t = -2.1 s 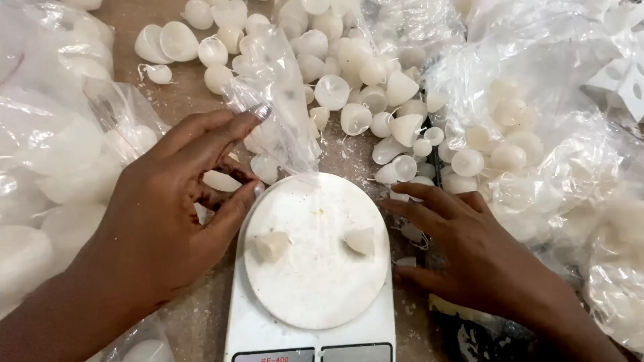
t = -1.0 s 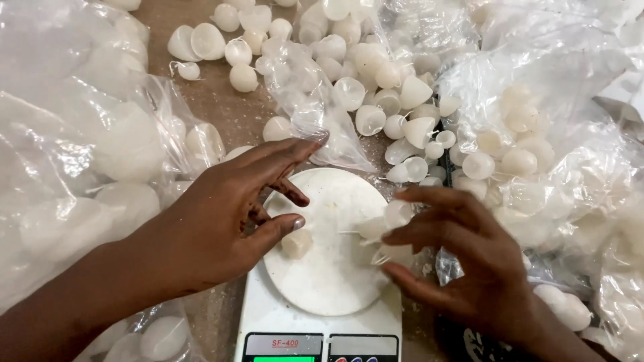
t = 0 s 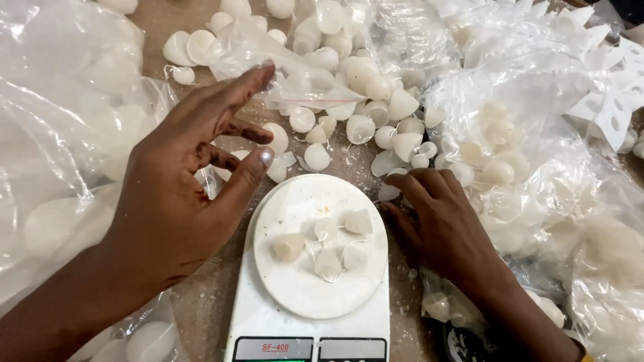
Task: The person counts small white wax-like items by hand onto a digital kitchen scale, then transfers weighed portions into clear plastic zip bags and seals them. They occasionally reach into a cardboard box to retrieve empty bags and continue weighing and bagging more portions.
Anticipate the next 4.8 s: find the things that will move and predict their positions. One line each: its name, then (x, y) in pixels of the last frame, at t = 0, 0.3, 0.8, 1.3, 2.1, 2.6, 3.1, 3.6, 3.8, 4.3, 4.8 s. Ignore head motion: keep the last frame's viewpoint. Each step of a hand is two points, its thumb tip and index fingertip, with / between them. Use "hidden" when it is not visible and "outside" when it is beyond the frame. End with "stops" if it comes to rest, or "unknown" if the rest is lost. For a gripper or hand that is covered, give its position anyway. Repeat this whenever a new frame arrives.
clear plastic zip bag: (287, 72) (279, 74) (277, 85) (279, 85) (281, 98) (283, 104) (294, 126) (298, 130) (299, 130) (306, 135) (315, 139)
round cream wax piece: hidden hidden hidden hidden (380, 256) (360, 293) (338, 326) (338, 326) (338, 326) (344, 290) (343, 282)
white wax dome with wick: hidden hidden hidden hidden hidden hidden (383, 281) (355, 313) (355, 313) (355, 313) outside
left hand: (268, 159)/(266, 67) (270, 165)/(271, 77) (271, 165)/(275, 77) (270, 170)/(280, 87) (276, 176)/(289, 97) (275, 177)/(286, 99) (271, 175)/(276, 111) (271, 176)/(286, 109) (274, 177)/(285, 111) (274, 175)/(284, 114) (275, 169)/(295, 116)
right hand: (386, 210)/(391, 178) (401, 209)/(388, 178) (400, 201)/(391, 185) (394, 208)/(385, 192) (397, 248)/(385, 229) (367, 267)/(370, 257) (385, 261)/(379, 251) (388, 262)/(388, 246) (412, 356)/(411, 305) (373, 309)/(363, 266) outside

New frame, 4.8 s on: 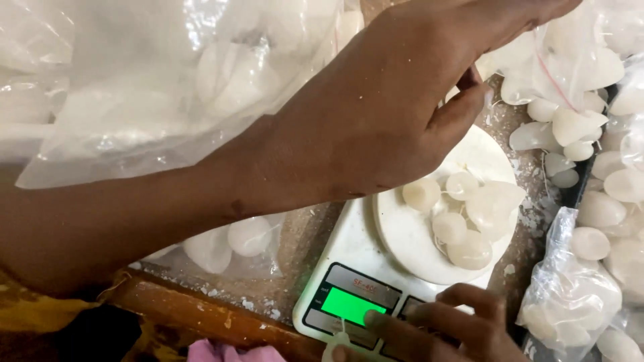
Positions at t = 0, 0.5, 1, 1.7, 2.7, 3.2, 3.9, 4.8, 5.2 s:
clear plastic zip bag: (553, 55) (560, 40) (568, 36) outside outside outside outside outside outside
white wax dome with wick: (337, 350) (422, 276) (429, 253) (424, 238) stops
large cream wax dome: hidden hidden hidden hidden hidden (538, 213) (504, 175) stops
long curved wax piece: (531, 137) (531, 137) (531, 137) (531, 137) (531, 137) (531, 137) (531, 137) (531, 137) (524, 157)
left hand: (455, 84)/(549, 11) (472, 83)/(558, 0) (476, 81)/outside (484, 87)/outside (474, 89)/outside (477, 91)/outside (480, 86)/outside (480, 90)/outside (485, 90)/outside
right hand: (387, 348)/(358, 348) (414, 304)/(421, 292) (429, 283)/(439, 280) (544, 164)/(618, 101) (517, 215)/(534, 169) (532, 236)/(557, 197) (531, 237)/(516, 223) (550, 175)/(592, 119) (529, 177)/(544, 133)

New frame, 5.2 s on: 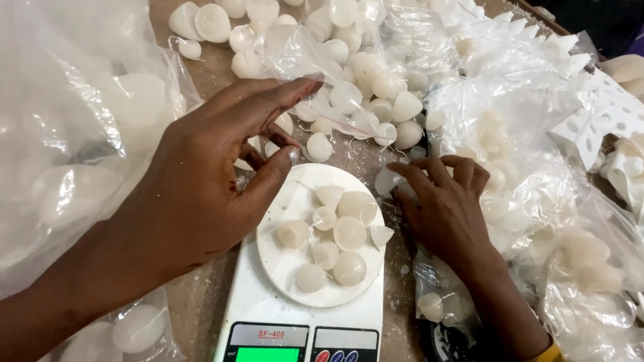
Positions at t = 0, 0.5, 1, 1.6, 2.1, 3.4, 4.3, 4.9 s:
clear plastic zip bag: (320, 82) (319, 88) (311, 94) (312, 93) (322, 112) (297, 57) (311, 85) (317, 91)
long curved wax piece: (388, 181) (406, 176) (403, 177) (265, 211) hidden (297, 190) stops
round white wax piece: (406, 135) (406, 135) (406, 135) (406, 135) (406, 135) (406, 135) (396, 158) (314, 256)
left hand: (296, 160)/(322, 81) (295, 158)/(322, 77) (286, 151)/(316, 74) (267, 137)/(306, 73) (275, 136)/(307, 81) (267, 137)/(286, 42) (274, 140)/(293, 62) (271, 141)/(300, 64)
right hand: (397, 195)/(393, 160) (404, 186)/(409, 161) (432, 185)/(442, 154) (314, 212)/(286, 184) (396, 212)/(389, 193) (401, 172)/(404, 130) (395, 177)/(408, 147) (329, 272)/(339, 239)

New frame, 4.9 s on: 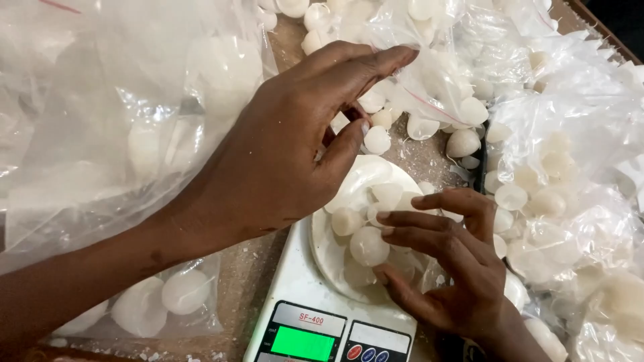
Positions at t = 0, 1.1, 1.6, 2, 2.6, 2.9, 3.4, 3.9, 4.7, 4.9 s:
clear plastic zip bag: (423, 75) (418, 79) (431, 99) (413, 98) (426, 75) (406, 69) (431, 109) (444, 122) (482, 108) (475, 107)
left hand: (357, 120)/(414, 43) (358, 124)/(414, 52) (366, 119)/(406, 67) (384, 117)/(416, 70) (357, 120)/(422, 95) (368, 143)/(428, 122) (383, 179)/(441, 156) (392, 199)/(445, 180) (415, 129)/(455, 103) (411, 134)/(453, 109)
right hand: (377, 264)/(399, 233) (393, 257)/(410, 243) (509, 207)/(509, 209) (519, 187)/(541, 169) (503, 185)/(524, 169) (474, 210)/(503, 189) (403, 231)/(430, 201) (407, 233)/(443, 198) (489, 174)/(507, 144) (475, 174)/(491, 145)

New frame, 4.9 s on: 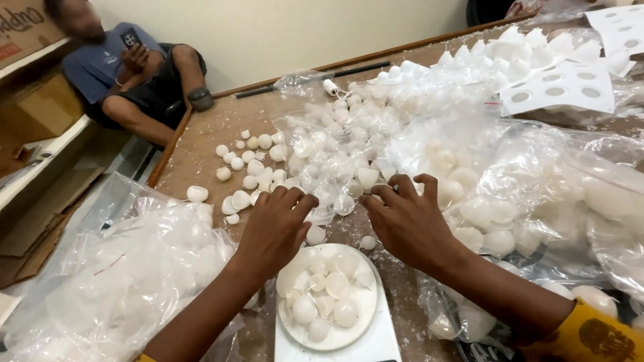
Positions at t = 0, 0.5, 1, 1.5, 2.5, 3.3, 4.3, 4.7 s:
clear plastic zip bag: (330, 191) (338, 188) (342, 198) (340, 186) (338, 180) (337, 186) (335, 188) (315, 190)
left hand: (308, 230)/(313, 204) (316, 221)/(332, 206) (305, 208)/(309, 197) (299, 199)/(296, 191) (286, 198)/(288, 178) (295, 206)/(286, 176) (290, 203)/(279, 166) (284, 200)/(280, 194)
right hand: (374, 219)/(366, 197) (378, 206)/(372, 186) (384, 190)/(382, 179) (389, 185)/(387, 171) (399, 170)/(397, 167) (387, 177)/(388, 161) (397, 171)/(392, 168) (379, 202)/(382, 185)

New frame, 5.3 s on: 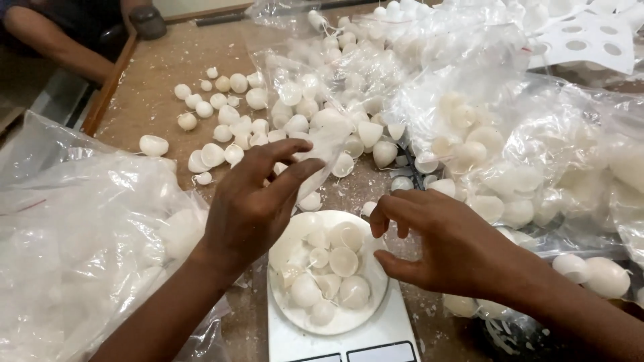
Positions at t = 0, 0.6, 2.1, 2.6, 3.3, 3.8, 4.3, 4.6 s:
clear plastic zip bag: (317, 161) (357, 178) (358, 193) (361, 194) (360, 193) (366, 192) stops
large white wax cup: (343, 261) (343, 261) (343, 261) (346, 259) (364, 213) hidden hidden hidden
round cream wax piece: (353, 293) (353, 293) (353, 293) (353, 293) (353, 293) (353, 293) (364, 217) hidden
left hand: (304, 177)/(315, 164) (337, 203)/(358, 166) (332, 199)/(353, 160) (326, 188)/(344, 167) (335, 196)/(350, 169) (335, 196)/(352, 168) (338, 201)/(354, 174) (337, 201)/(355, 175)
right hand: (377, 262)/(375, 230) (374, 221)/(358, 198) (373, 230)/(362, 200) (377, 253)/(351, 242) (373, 235)/(374, 197) (359, 310)/(359, 265) (369, 250)/(368, 215) (375, 236)/(373, 213)

